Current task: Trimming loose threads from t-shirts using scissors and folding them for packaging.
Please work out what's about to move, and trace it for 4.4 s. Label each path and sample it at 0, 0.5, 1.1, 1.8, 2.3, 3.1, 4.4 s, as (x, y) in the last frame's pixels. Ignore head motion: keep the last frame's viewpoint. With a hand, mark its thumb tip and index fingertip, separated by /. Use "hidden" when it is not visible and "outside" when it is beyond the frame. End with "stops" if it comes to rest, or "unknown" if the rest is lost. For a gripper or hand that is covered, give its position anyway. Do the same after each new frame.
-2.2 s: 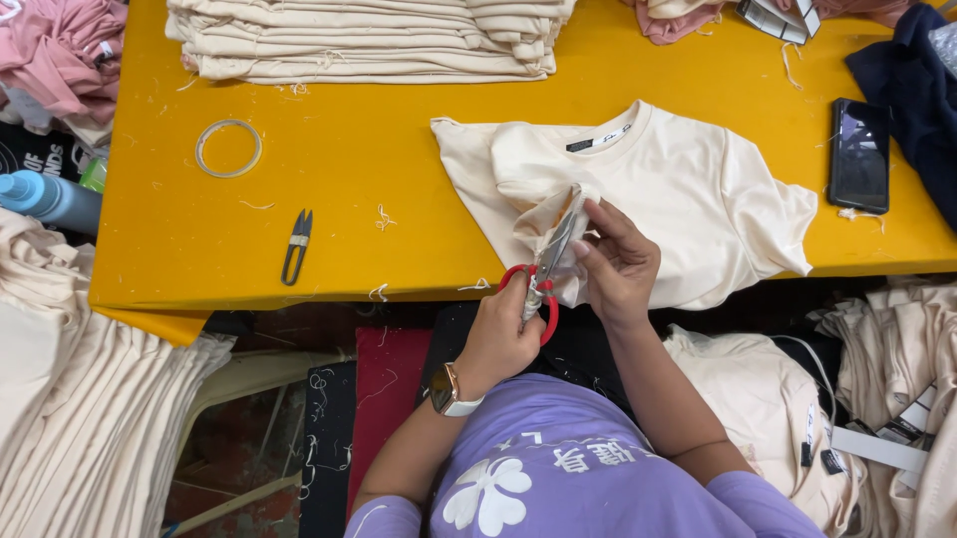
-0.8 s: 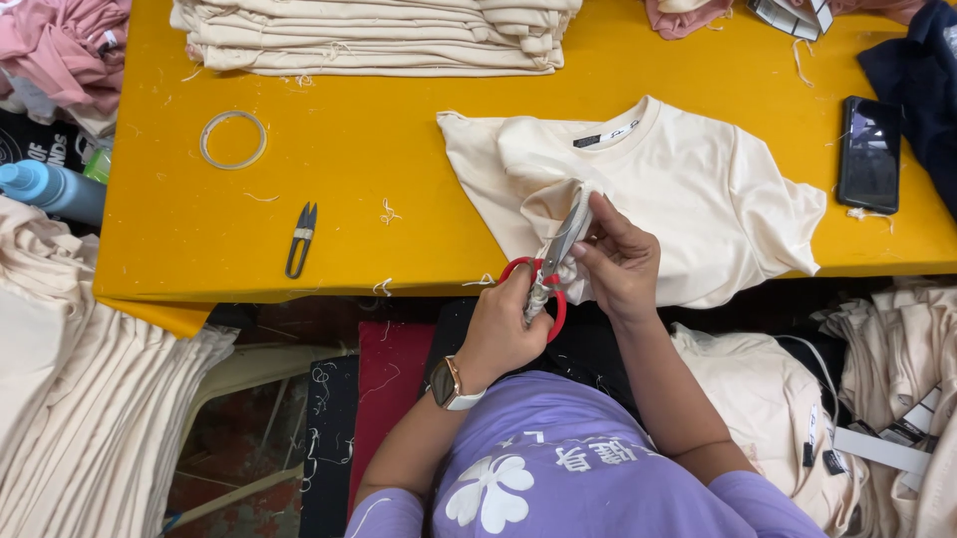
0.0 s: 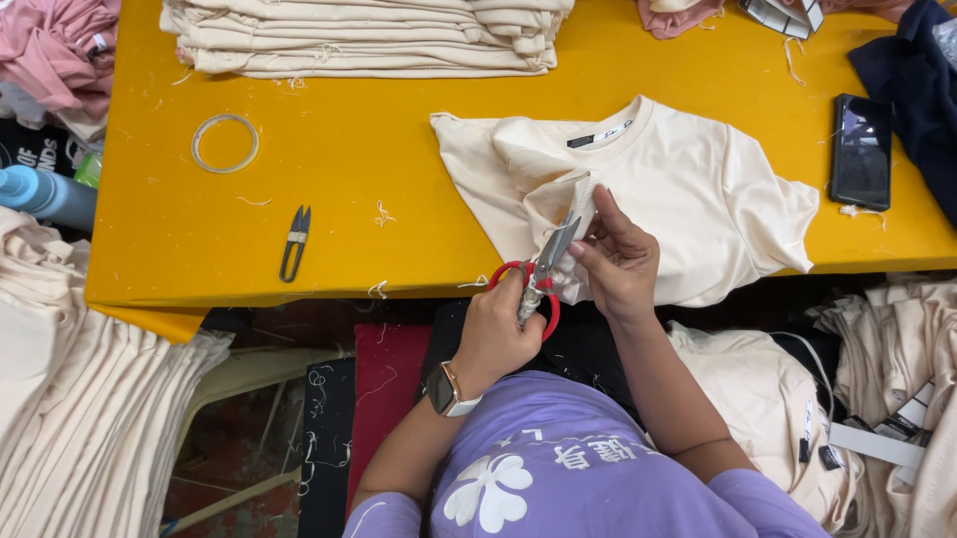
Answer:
cream t-shirt: (644, 200) (646, 201) (645, 201) (647, 197) (646, 198) (635, 197) (622, 155)
red-handled scissors: (540, 276) (544, 276) (539, 270) (503, 278) (488, 274) (434, 133) (278, 208)
left hand: (531, 314)/(528, 295) (533, 314)/(536, 293) (542, 303)/(540, 276) (542, 309)/(526, 285) (528, 301)/(510, 277) (445, 138)/(435, 123) (276, 48)/(81, 14)
right hand: (569, 249)/(602, 189) (579, 244)/(606, 200) (569, 254)/(601, 196) (590, 244)/(593, 174) (566, 250)/(587, 181) (631, 232)/(652, 199) outside

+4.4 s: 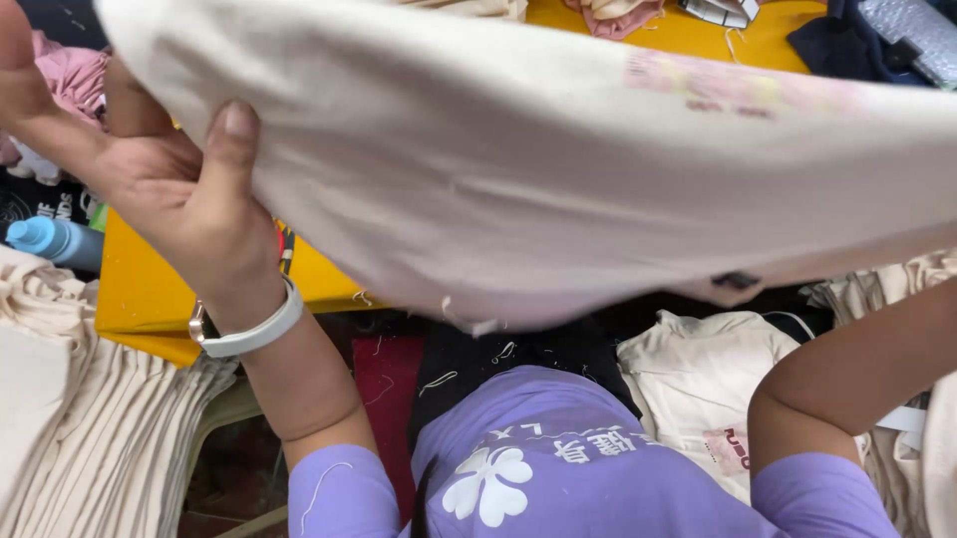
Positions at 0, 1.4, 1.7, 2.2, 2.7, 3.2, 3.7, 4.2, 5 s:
cream t-shirt: (553, 157) (532, 136) (540, 138) (539, 135) (540, 138) (543, 138) (542, 136) (539, 138) (534, 141)
left hand: (225, 95)/(61, 83) (452, 246)/(452, 238) (423, 206)/(423, 181) (424, 212)/(420, 188) (425, 220)/(439, 209) (437, 198)/(413, 191) (460, 181)/(455, 177) (471, 181)/(461, 180) (464, 191)/(459, 190)
right hand: outside (598, 139)/(594, 138) (446, 158)/(437, 151) (455, 136)/(451, 158) (444, 189)/(448, 173) (455, 183)/(458, 184) (479, 198)/(477, 190) (483, 196)/(491, 193) (483, 202)/(487, 198)

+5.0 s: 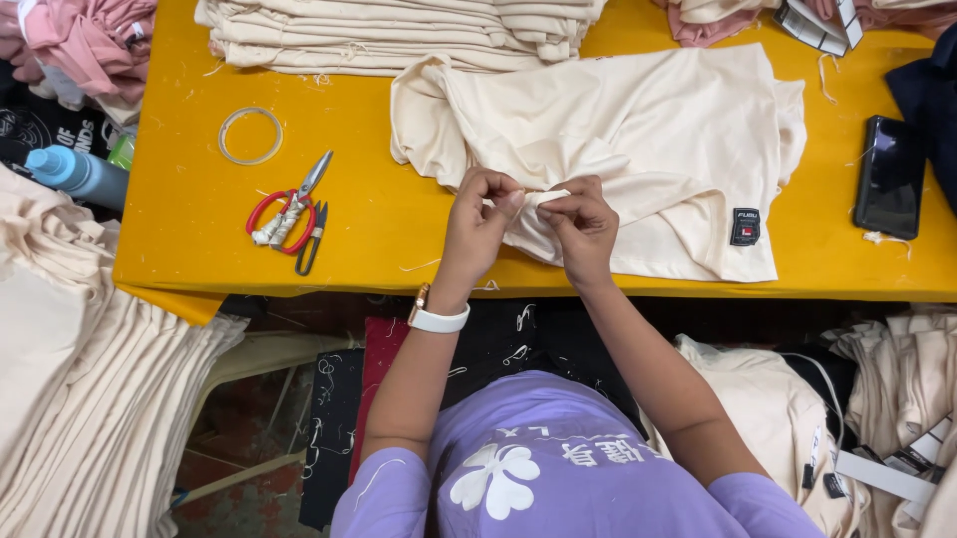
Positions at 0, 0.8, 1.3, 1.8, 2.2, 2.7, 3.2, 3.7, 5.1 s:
red-handled scissors: (293, 208) (293, 208) (299, 195) (337, 187) (467, 246) (407, 211) (372, 200) stops
black thread snips: (313, 238) (313, 238) (313, 238) (313, 238) (313, 238) (313, 238) (313, 238) (313, 238) (516, 241)
left hand: (520, 192)/(514, 190) (530, 221)/(516, 212) (312, 194)/(288, 196) (344, 221)/(321, 181) (445, 261)/(459, 231) (406, 241)/(397, 213) (528, 236)/(523, 229) (539, 238)/(530, 226) (521, 251)/(513, 226)
right hand: (536, 206)/(542, 202) (543, 216)/(547, 223) (559, 206)/(567, 218) (555, 213)/(560, 220) (556, 219)/(559, 232) (555, 220)/(562, 234) (549, 226)/(555, 238) (550, 228)/(555, 241) (551, 233)/(559, 250)

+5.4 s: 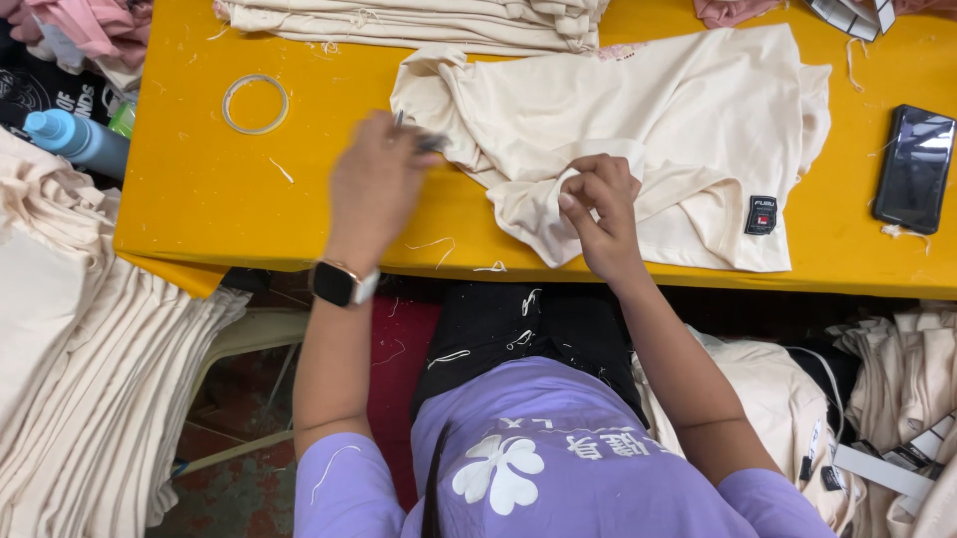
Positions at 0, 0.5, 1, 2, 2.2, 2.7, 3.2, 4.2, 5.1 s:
cream t-shirt: (628, 140) (633, 140) (592, 167) (615, 146) (628, 144) (627, 141) (635, 145) (629, 175) (621, 188)
black thread snips: (425, 143) (301, 184) stops
left hand: (435, 156)/(414, 144) (519, 234)/(526, 223) (304, 188)/(291, 190) (323, 167)/(315, 147) (300, 170)/(311, 156) (312, 184)/(326, 156) (348, 207)/(344, 162) (435, 235)/(404, 204) (398, 255)/(393, 226)
right hand: (561, 192)/(567, 209) (553, 166)/(557, 176) (754, 249)/(811, 240) (825, 267)/(817, 242) (842, 268)/(835, 246) (919, 275)/(891, 227) outside/(928, 200) outside/(939, 277) (926, 270)/(862, 305)

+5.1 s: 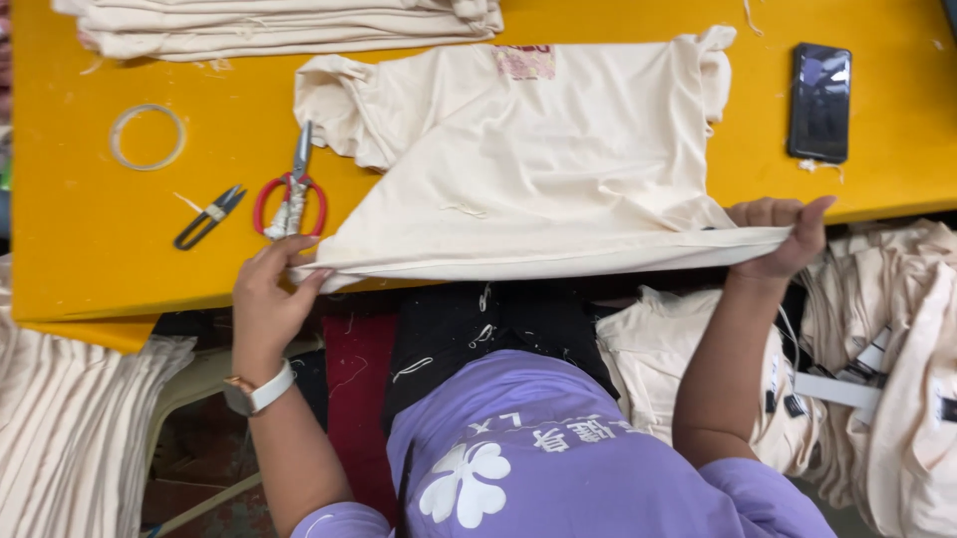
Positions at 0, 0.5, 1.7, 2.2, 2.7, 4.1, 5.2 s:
cream t-shirt: (538, 164) (556, 97) (526, 116) stops
red-handled scissors: (295, 187) (295, 187) (513, 251) (517, 248) (517, 249) (517, 254) (522, 257)
left hand: (328, 270)/(317, 241) (246, 187)/(244, 185) (498, 289)/(504, 241) (505, 287)/(512, 242) (504, 285)/(511, 245) (505, 294)/(510, 262) (512, 296)/(516, 269)
right hand: (832, 198)/(784, 241) (743, 233)/(807, 167) (561, 223)/(593, 168) (555, 221)/(591, 166) (556, 222)/(591, 165) (561, 219)/(583, 178) (564, 223)/(586, 183)

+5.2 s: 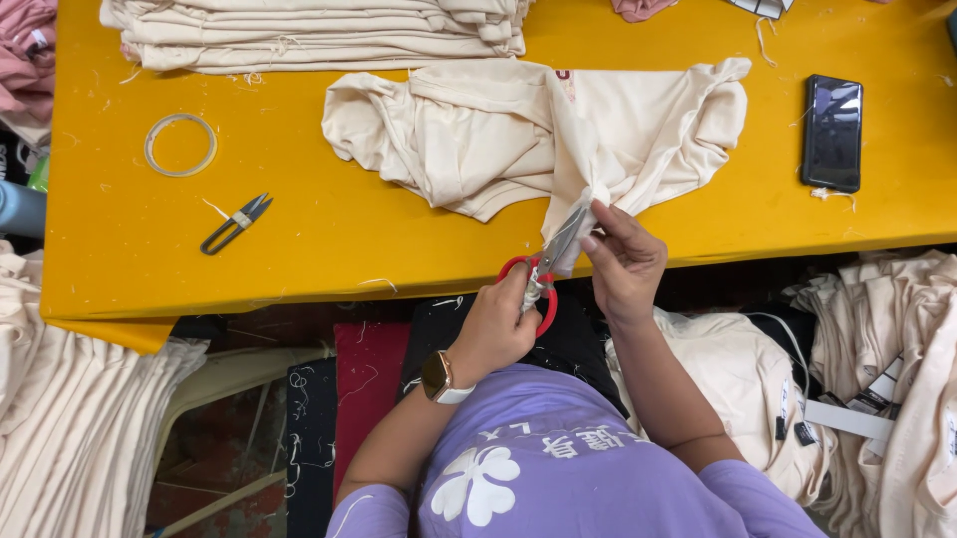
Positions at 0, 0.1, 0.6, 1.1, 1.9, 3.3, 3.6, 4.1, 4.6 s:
red-handled scissors: (540, 272) (539, 274) (540, 275) (539, 276) (540, 273) (472, 250) (447, 274) (455, 288) (485, 287)
left hand: (528, 310)/(533, 283) (528, 313)/(532, 287) (529, 310)/(533, 284) (527, 313)/(532, 285) (531, 311)/(533, 279) (506, 271)/(485, 253) (486, 296)/(466, 280) (483, 307)/(469, 290) (483, 314)/(476, 298)
right hand: (582, 240)/(605, 202) (578, 240)/(601, 202) (580, 241)/(601, 206) (583, 242)/(604, 205) (564, 254)/(591, 205) (544, 239)/(523, 186) (523, 190)/(511, 139) (511, 222)/(510, 177) (525, 241)/(544, 183)

